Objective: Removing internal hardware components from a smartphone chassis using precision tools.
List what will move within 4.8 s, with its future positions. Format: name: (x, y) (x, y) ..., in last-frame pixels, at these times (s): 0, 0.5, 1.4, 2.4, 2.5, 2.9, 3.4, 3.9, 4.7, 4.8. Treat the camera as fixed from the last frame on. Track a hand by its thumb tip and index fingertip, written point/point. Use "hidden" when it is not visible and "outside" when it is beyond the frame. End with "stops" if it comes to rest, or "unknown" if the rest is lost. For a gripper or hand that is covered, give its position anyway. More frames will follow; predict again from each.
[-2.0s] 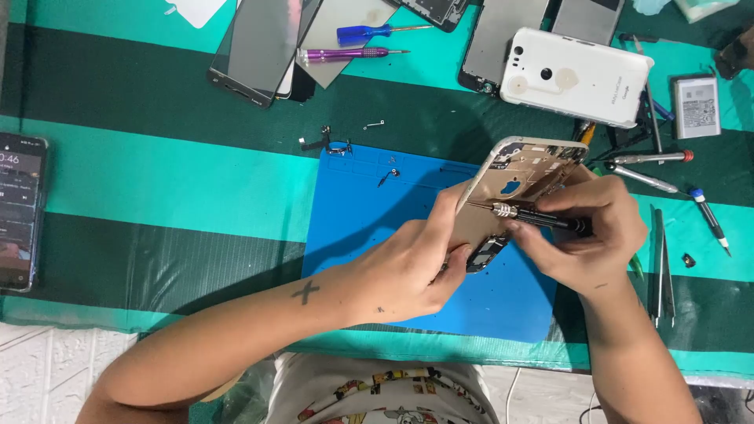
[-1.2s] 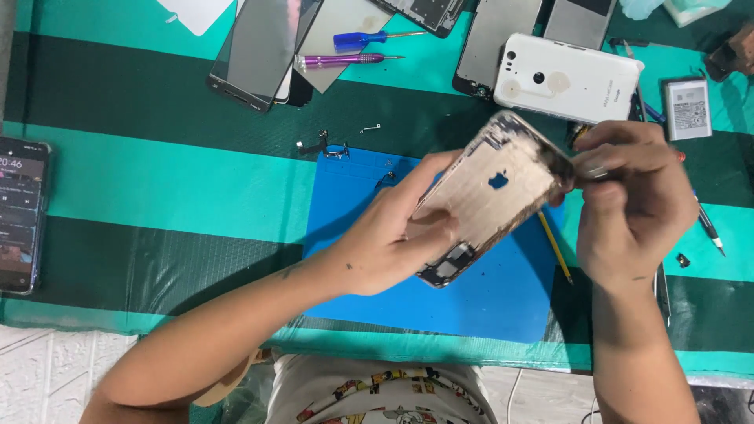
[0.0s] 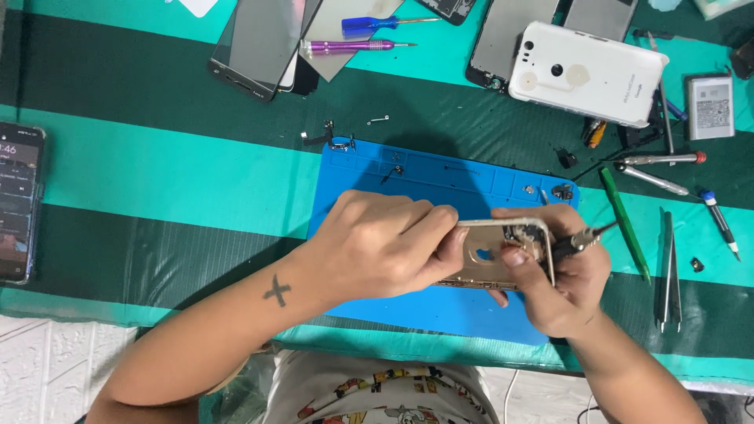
gold iPhone chassis: (465, 254) (467, 254) (481, 265) (475, 268) (476, 268) (474, 271) (476, 270) (473, 258) (484, 249) (485, 247)
black precision screwdriver with silver collar: (570, 244) (572, 244) (590, 261) (574, 265) (575, 269) (572, 267) (567, 261) (572, 232) (582, 198) (593, 188)
left hand: (454, 225)/(429, 236) (459, 233)/(438, 222) (470, 246)/(472, 232) (459, 241)/(452, 237) (460, 240)/(455, 237) (458, 245)/(466, 228) (456, 240)/(467, 230) (455, 222)/(466, 211) (461, 223)/(489, 193) (459, 219)/(490, 188)
right hand: (513, 252)/(506, 218) (514, 254)/(510, 219) (523, 263)/(526, 230) (509, 268)/(506, 236) (510, 270)/(506, 237) (507, 270)/(505, 238) (508, 265)/(504, 233) (514, 246)/(504, 215) (530, 229)/(519, 188) (573, 228)/(577, 173)

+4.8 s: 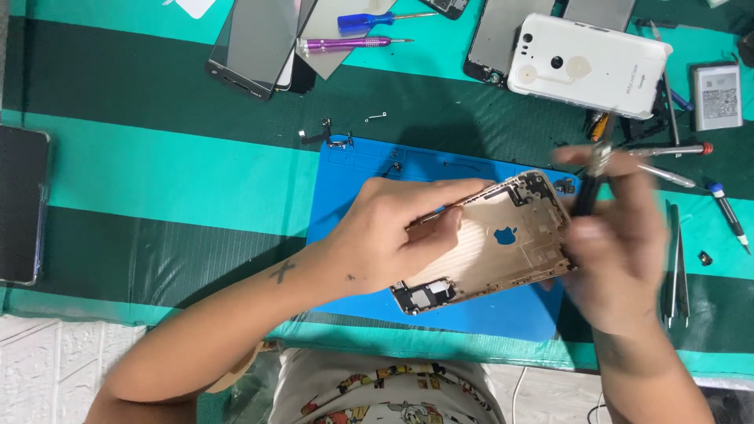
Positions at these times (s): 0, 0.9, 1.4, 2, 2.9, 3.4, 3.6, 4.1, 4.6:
gold iPhone chassis: (483, 244) (515, 218) (523, 221) (514, 236) (415, 94) (432, 127) (428, 192) (422, 229) (441, 248)
black precision screwdriver with silver collar: (591, 183) (524, 231) (519, 240) (671, 317) (729, 204) (563, 236) (504, 252) (482, 258) (548, 222)
left hand: (456, 215)/(487, 184) (467, 210)/(492, 172) (468, 215)/(493, 186) (464, 218)/(489, 181) (365, 96)/(365, 36) (393, 164)/(390, 82) (393, 218)/(397, 144) (391, 237)/(387, 168) (418, 236)/(429, 201)
right hand: (571, 223)/(576, 168) (529, 241)/(532, 227) (524, 267)/(534, 246) (646, 332)/(608, 311) outside/(728, 158) (499, 249)/(494, 237) (473, 261)/(466, 249) (482, 262)/(473, 251) (516, 218)/(515, 206)

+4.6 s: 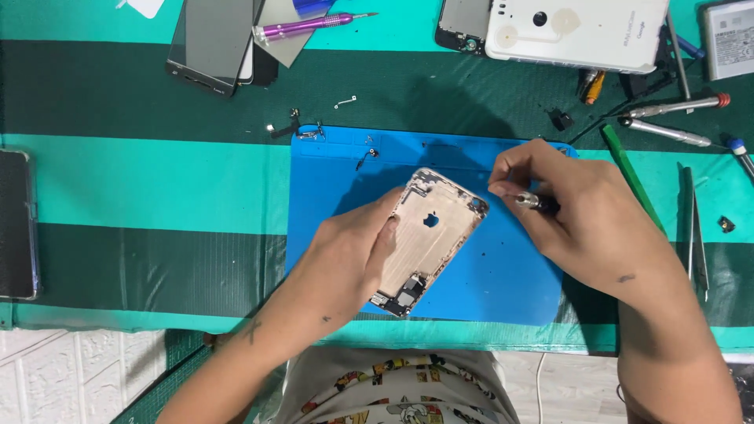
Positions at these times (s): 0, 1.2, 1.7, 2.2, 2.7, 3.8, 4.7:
gold iPhone chassis: (417, 241) (438, 270) (435, 271) (429, 257) (411, 254) stops
black precision screwdriver with silver collar: (540, 203) (521, 248) (512, 246) (501, 223) (502, 208) (497, 200) (497, 243)
left hand: (398, 228)/(409, 190) (418, 238)/(428, 221) (422, 238)/(430, 215) (420, 225)/(414, 221) (421, 225)/(441, 209) (414, 165)/(433, 162) (422, 226)/(424, 208)
right hand: (505, 200)/(503, 188) (494, 255)/(468, 250) (486, 254)/(460, 246) (485, 231)/(462, 227) (456, 204)/(453, 209) (495, 204)/(484, 173) (499, 255)/(486, 219)

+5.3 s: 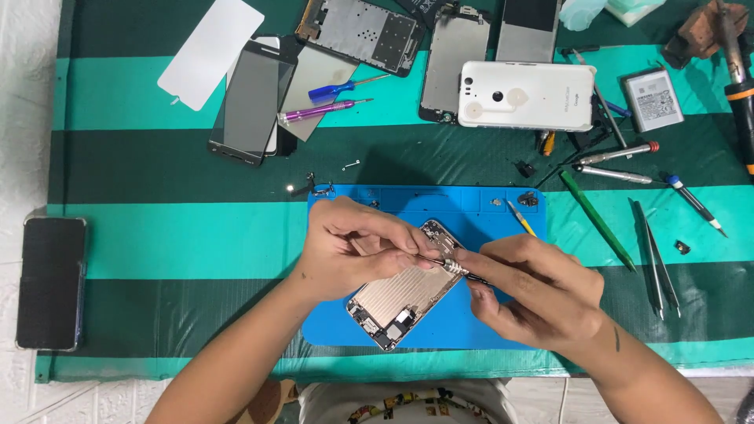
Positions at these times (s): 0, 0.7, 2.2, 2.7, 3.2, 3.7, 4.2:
gold iPhone chassis: (406, 286) (406, 286) (418, 285) (452, 242) (448, 233) (456, 242) (455, 245)
black precision screwdriver with silver collar: (470, 276) (460, 271) (506, 252) (520, 237) (477, 234) (475, 237) (475, 240)
left hand: (414, 266)/(414, 252) (415, 267)/(413, 257) (401, 263)/(400, 243) (424, 220)/(449, 204) (416, 226)/(431, 201) (414, 237)/(433, 197) (416, 239)/(438, 199)
right hand: (474, 280)/(464, 256) (472, 275)/(460, 263) (499, 250)/(502, 232) (507, 240)/(512, 226) (477, 254)/(470, 223) (478, 253)/(466, 231) (477, 255)/(466, 232)

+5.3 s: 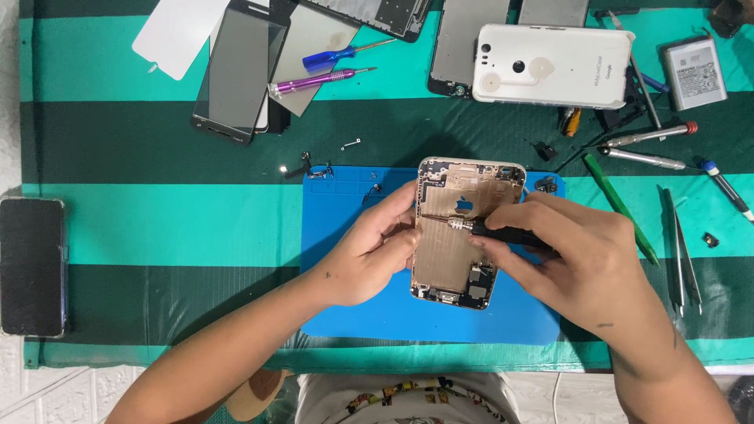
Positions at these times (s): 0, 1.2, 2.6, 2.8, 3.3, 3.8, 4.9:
gold iPhone chassis: (462, 233) (463, 233) (462, 238) (463, 237) (454, 226) (445, 232) (445, 239)
black precision screwdriver with silver collar: (488, 230) (485, 232) (483, 240) (482, 240) (483, 244) (494, 249) (483, 252)
left hand: (420, 231)/(443, 182) (420, 230)/(446, 179) (416, 234)/(439, 184) (416, 234)/(440, 183) (414, 222)/(414, 166) (414, 225)/(423, 212) (413, 221)/(423, 215)
right hand: (480, 246)/(494, 227) (485, 253)/(496, 231) (483, 253)/(497, 238) (483, 256)/(496, 238) (478, 257)/(502, 250) (489, 255)/(501, 241) (482, 258)/(492, 249)

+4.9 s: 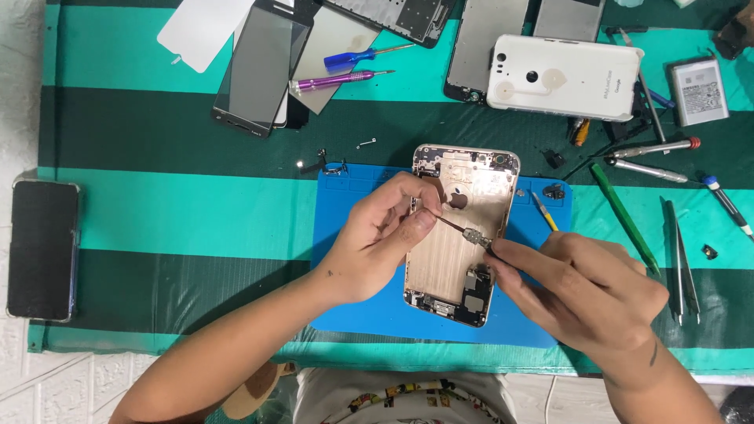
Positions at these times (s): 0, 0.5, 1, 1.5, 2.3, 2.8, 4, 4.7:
gold iPhone chassis: (457, 236) (455, 232) (454, 230) (453, 226) (468, 240) (443, 255) stops
black precision screwdriver with silver collar: (494, 250) (488, 242) (492, 241) (488, 245) (477, 248) (489, 259) (477, 251) (476, 250)
left hand: (427, 217)/(437, 212) (425, 214)/(433, 209) (432, 216)/(439, 201) (429, 228)/(427, 151) (439, 246)/(445, 159) (429, 236)/(458, 163) (424, 252)/(466, 171) (425, 239)/(464, 165)
right hand: (492, 256)/(503, 247) (487, 249)/(496, 242) (493, 248)/(500, 240) (488, 256)/(499, 245) (486, 258)/(483, 253) (498, 279)/(487, 260) (482, 269)/(475, 257) (472, 268)/(474, 255)

